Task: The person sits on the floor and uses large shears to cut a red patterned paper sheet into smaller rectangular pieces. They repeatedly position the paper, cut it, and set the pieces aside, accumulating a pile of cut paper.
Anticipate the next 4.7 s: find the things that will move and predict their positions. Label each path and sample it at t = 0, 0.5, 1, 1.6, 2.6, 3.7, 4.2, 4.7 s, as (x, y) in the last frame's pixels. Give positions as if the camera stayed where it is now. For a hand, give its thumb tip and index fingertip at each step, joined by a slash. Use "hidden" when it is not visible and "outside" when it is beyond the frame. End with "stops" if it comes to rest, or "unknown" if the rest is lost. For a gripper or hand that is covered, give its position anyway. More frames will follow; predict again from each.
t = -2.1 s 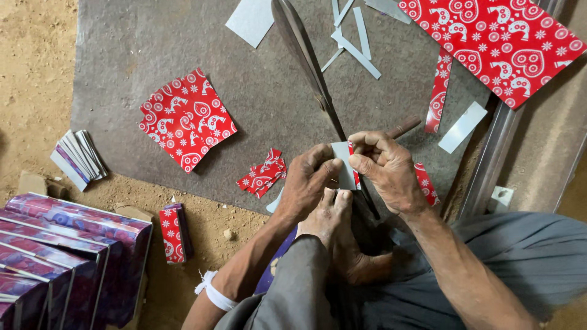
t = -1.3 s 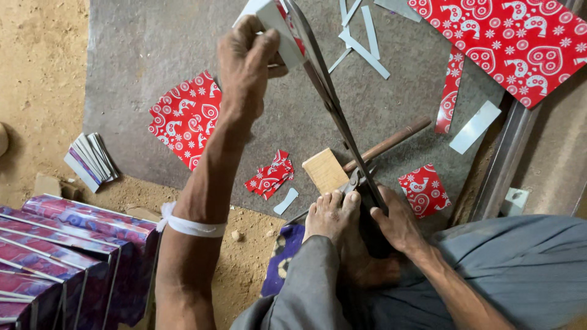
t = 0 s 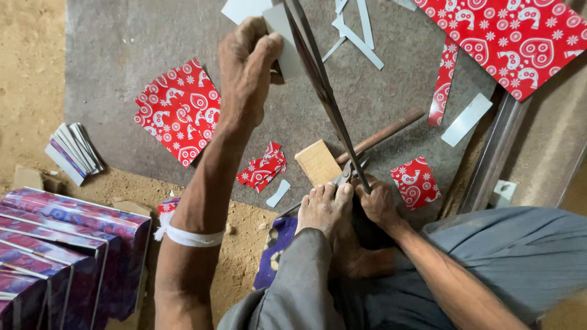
large metal shears: (327, 97) (326, 95) (326, 95) (326, 95) (326, 95) (326, 95) (326, 95) (323, 83)
small grey template card: (285, 41) (277, 171) (179, 158) (223, 140) (278, 165) (384, 143) (369, 129) outside
red patterned paper sheet: (179, 112) (179, 112) (179, 112) (181, 102) (517, 63) (472, 69) stops
red patterned paper strip: hidden hidden hidden hidden hidden (476, 114) (434, 115) outside
left hand: (274, 39)/(279, 44) (282, 175)/(271, 160) (182, 159)/(192, 158) (225, 145)/(214, 140) (275, 163)/(280, 160) (372, 136)/(375, 138) (360, 127)/(361, 125) outside
right hand: (354, 184)/(354, 180) (357, 184)/(362, 164) (227, 162)/(221, 140) (217, 120)/(222, 107) (509, 111)/(496, 113) (459, 155)/(450, 148) (397, 149)/(396, 145) (358, 184)/(366, 166)

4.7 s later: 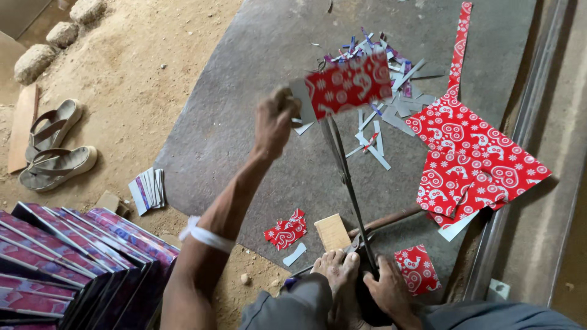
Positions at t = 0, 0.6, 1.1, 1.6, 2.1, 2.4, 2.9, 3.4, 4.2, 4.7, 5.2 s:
small grey template card: (302, 100) (320, 141) (322, 140) (325, 143) (286, 200) (289, 228) (298, 214) (357, 212) (323, 146) (315, 129) (324, 147)
red patterned paper strip: (349, 84) (362, 128) (363, 128) (360, 126) (350, 141) (350, 141) (370, 143) (415, 213) (363, 135) (350, 113) (358, 133)
left hand: (297, 107)/(300, 97) (315, 141)/(319, 134) (317, 142)/(321, 135) (318, 144)/(323, 138) (288, 200)/(292, 199) (293, 232)/(284, 218) (294, 209)/(300, 212) (353, 207)/(358, 204) (316, 148)/(320, 144) (309, 127)/(313, 120) (318, 146)/(322, 138)
right hand: (368, 267)/(376, 252) (369, 277)/(372, 256) (365, 274)/(369, 262) (359, 264)/(361, 263) (376, 246)/(386, 228) (354, 163)/(372, 150) (394, 144)/(397, 143) (454, 221)/(459, 217) (382, 265)/(389, 249) (371, 281)/(372, 259) (369, 282)/(373, 261)

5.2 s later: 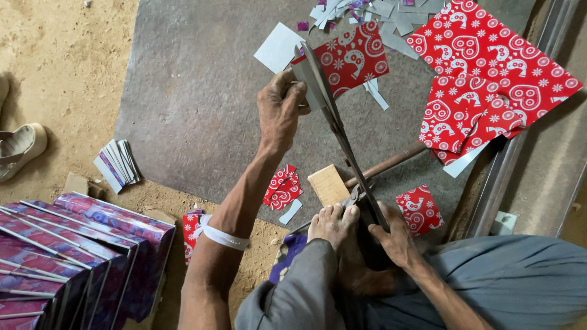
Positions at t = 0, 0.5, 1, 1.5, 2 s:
small grey template card: (307, 84) (310, 87) (281, 119) (280, 182) (300, 171)
red patterned paper strip: (349, 60) (351, 59) (325, 69) (325, 69) (366, 84)
left hand: (300, 85)/(304, 74) (300, 86)/(304, 75) (277, 120)/(281, 119) (286, 186)/(275, 172) (294, 167)/(301, 164)
right hand: (371, 226)/(374, 204) (365, 214)/(364, 209) (362, 211)/(365, 201) (330, 94)/(354, 76) (391, 85)/(394, 84)

